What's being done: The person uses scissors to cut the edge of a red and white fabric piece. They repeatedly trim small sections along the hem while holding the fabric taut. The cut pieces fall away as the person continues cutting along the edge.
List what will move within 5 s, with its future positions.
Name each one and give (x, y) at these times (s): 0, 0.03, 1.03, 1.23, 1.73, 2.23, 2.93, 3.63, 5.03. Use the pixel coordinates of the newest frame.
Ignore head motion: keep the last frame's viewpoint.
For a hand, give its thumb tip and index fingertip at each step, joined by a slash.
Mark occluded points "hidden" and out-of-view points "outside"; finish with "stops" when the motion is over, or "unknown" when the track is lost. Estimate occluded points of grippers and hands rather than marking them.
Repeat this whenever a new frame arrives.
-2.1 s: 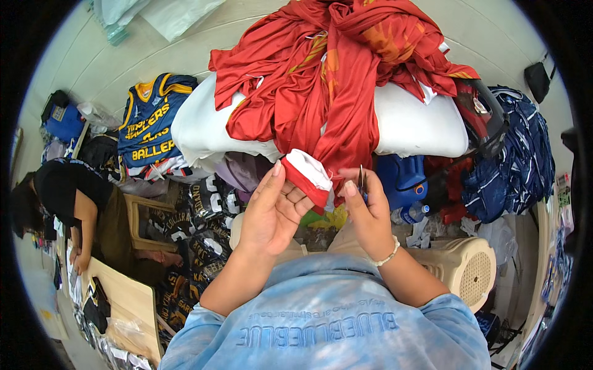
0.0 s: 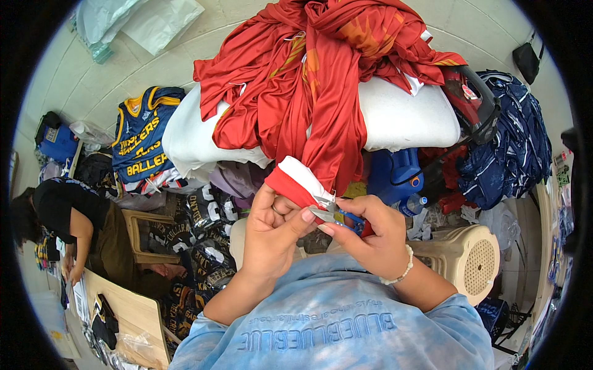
red garment with white-lined cuff: (298, 183) (298, 184) (297, 181) (296, 182) (303, 180) (313, 185) (301, 180) (295, 180) (297, 185)
blue and red thread scissors: (343, 218) (343, 219) (337, 210) (336, 209) (345, 187) (347, 208) (348, 210) (341, 214) (347, 212)
left hand: (308, 213)/(290, 170) (308, 214)/(290, 171) (306, 207)/(291, 169) (307, 208)/(291, 170) (313, 204)/(296, 166) (326, 223)/(315, 181) (304, 196)/(294, 162) (310, 205)/(287, 164) (298, 199)/(285, 167)
right hand: (325, 232)/(343, 208) (325, 232)/(343, 209) (323, 221)/(339, 208) (322, 219)/(339, 208) (334, 209)/(338, 190) (328, 208)/(338, 193) (326, 220)/(336, 211) (330, 227)/(343, 206) (328, 221)/(337, 209)

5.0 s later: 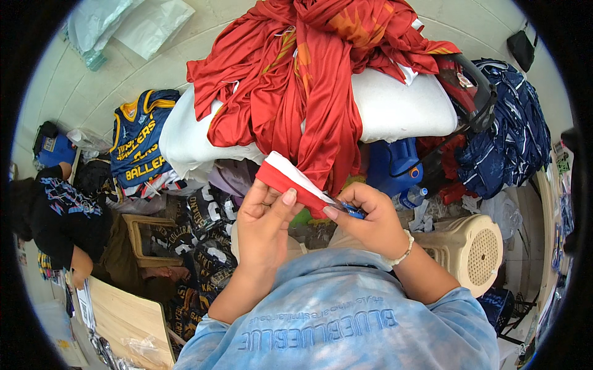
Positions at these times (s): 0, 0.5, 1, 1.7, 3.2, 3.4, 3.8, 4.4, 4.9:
blue and red thread scissors: (347, 208) (343, 212) (338, 210) (334, 206) (335, 208) (335, 209) (337, 209) (338, 206) (341, 204)

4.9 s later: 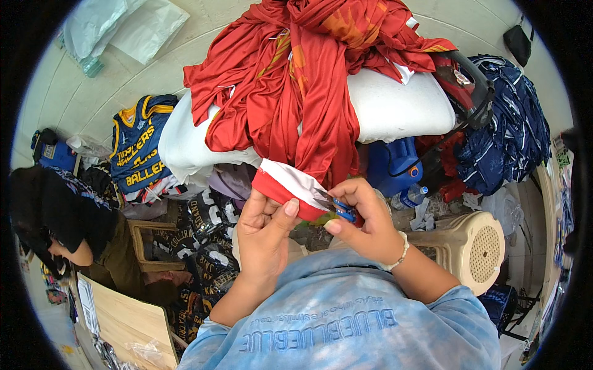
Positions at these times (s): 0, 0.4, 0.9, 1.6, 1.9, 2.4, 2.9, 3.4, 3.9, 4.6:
blue and red thread scissors: (338, 206) (333, 213) (335, 211) (341, 215) (341, 213) (336, 211) (337, 205) (339, 211) (332, 213) (338, 221)
left hand: (293, 204)/(278, 169) (301, 211)/(284, 171) (304, 211)/(287, 174) (289, 201)/(272, 164) (297, 205)/(270, 163) (305, 212)/(276, 165) (307, 211)/(277, 165) (298, 208)/(275, 166) (302, 213)/(278, 170) (289, 202)/(267, 165)

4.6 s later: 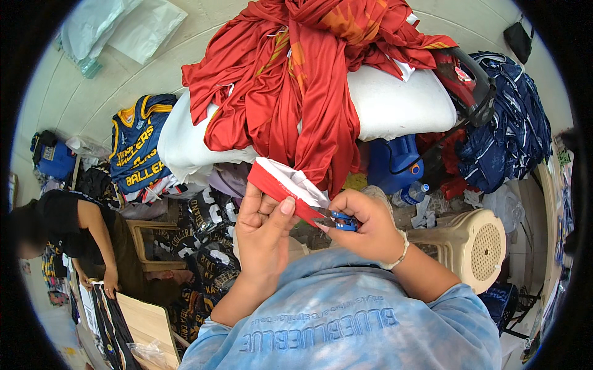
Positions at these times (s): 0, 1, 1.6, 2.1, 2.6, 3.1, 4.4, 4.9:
red garment with white-lined cuff: (290, 187) (289, 185) (302, 187) (312, 209) (296, 189) (293, 187) (288, 186) (294, 191)
blue and red thread scissors: (339, 220) (337, 206) (349, 209) (334, 241) (357, 210) (340, 216) (343, 216) (338, 219)
left hand: (289, 202)/(267, 165) (303, 212)/(266, 166) (301, 206)/(283, 166) (287, 198)/(305, 192) (293, 202)/(269, 162) (305, 212)/(269, 167) (290, 206)/(263, 166) (303, 216)/(267, 171)
right hand: (323, 231)/(333, 215) (324, 224)/(332, 210) (326, 220)/(334, 201) (333, 240)/(322, 230) (333, 227)/(337, 225) (328, 231)/(341, 209) (328, 231)/(340, 215) (323, 234)/(336, 212)

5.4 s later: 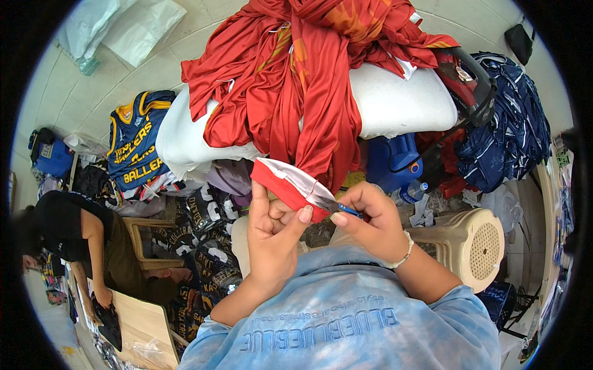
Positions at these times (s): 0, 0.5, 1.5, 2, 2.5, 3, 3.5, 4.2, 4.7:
red garment with white-lined cuff: (294, 186) (290, 182) (296, 189) (297, 186) (293, 188) (298, 185) (302, 186) (304, 189) (307, 190)
blue and red thread scissors: (340, 207) (346, 215) (339, 217) (339, 213) (345, 218) (340, 214) (337, 212) (339, 212) (361, 181)
left hand: (308, 210)/(268, 166) (293, 201)/(265, 161) (306, 216)/(275, 170) (309, 212)/(277, 168) (288, 200)/(266, 164) (294, 202)/(277, 165) (301, 206)/(284, 166) (305, 210)/(290, 171) (297, 206)/(283, 170)
right hand: (330, 222)/(340, 212) (330, 232)/(341, 212) (326, 235)/(338, 211) (325, 224)/(339, 208) (326, 231)/(336, 215) (326, 231)/(339, 208) (324, 229)/(339, 205) (326, 227)/(339, 208) (348, 198)/(346, 181)

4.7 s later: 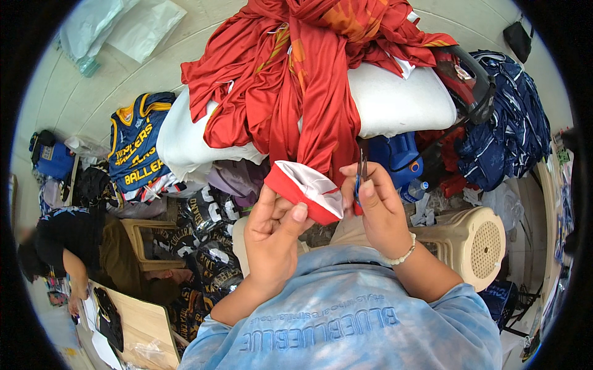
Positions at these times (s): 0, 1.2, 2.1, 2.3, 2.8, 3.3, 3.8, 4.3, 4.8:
red garment with white-lined cuff: (306, 190) (307, 189) (333, 183) (329, 186) (313, 202) (317, 200) (317, 200) (319, 199) (340, 201)
blue and red thread scissors: (359, 180) (362, 202) (377, 162) (369, 167) (338, 206) (334, 213) (336, 218) (337, 209) (356, 213)
left hand: (296, 206)/(282, 170) (294, 206)/(283, 169) (269, 200)/(276, 189) (286, 206)/(286, 190) (300, 209)/(295, 203) (306, 223)/(306, 206) (306, 222)/(304, 209) (308, 220)/(306, 207) (288, 216)/(289, 208)
right hand: (347, 197)/(345, 180) (335, 220)/(347, 185) (347, 171)/(345, 182) (339, 175)/(334, 183) (326, 225)/(335, 192) (325, 229)/(335, 203) (330, 230)/(338, 205) (332, 224)/(340, 197) (356, 214)/(353, 198)

